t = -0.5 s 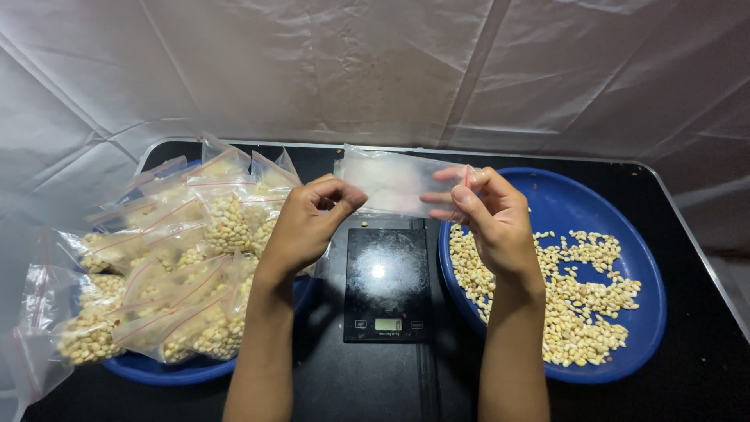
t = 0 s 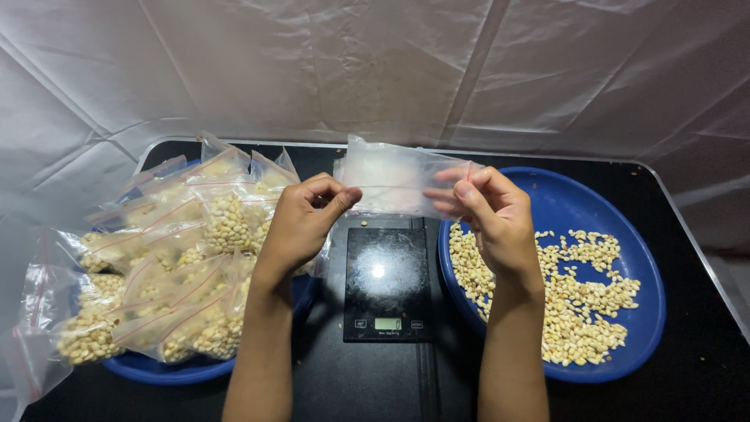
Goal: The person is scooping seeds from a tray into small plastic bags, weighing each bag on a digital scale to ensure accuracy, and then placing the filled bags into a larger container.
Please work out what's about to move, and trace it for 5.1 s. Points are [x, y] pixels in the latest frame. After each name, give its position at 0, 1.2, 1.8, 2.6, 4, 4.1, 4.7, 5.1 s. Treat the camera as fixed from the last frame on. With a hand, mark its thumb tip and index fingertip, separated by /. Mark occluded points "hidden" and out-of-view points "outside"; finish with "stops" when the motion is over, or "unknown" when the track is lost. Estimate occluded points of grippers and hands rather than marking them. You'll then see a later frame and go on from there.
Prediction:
small clear zip bag: [405, 181] [410, 229] [426, 248] [408, 242] [403, 227] [407, 231] [408, 233] [414, 239]
metal spoon: hidden [501, 298] [501, 298] [501, 298] [581, 255] [546, 261] [576, 280] [517, 267]
left hand: [359, 190]/[356, 204] [436, 243]/[408, 184] [449, 264]/[439, 210] [436, 264]/[410, 198] [421, 254]/[413, 183] [419, 257]/[416, 185] [423, 259]/[422, 188] [423, 265]/[427, 196]
right hand: [462, 184]/[459, 193] [480, 210]/[463, 213] [428, 235]/[434, 192] [579, 223]/[584, 216] [602, 272]/[595, 260] [562, 276]/[557, 264] [598, 303]/[598, 287] [528, 269]/[520, 263]

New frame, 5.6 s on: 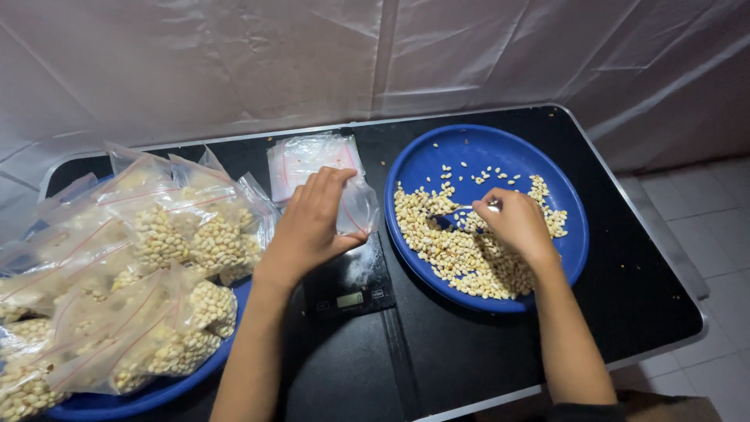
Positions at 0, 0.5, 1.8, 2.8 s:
small clear zip bag: [356, 209] [381, 215] [337, 235] [338, 245]
metal spoon: [463, 207] [457, 198] [467, 175] [448, 221]
left hand: [365, 243]/[355, 173] [394, 243]/[383, 186] [366, 232]/[332, 195] [362, 243]/[333, 202]
right hand: [476, 205]/[481, 209] [473, 192]/[476, 195] [484, 176]/[494, 172] [460, 221]/[452, 220]

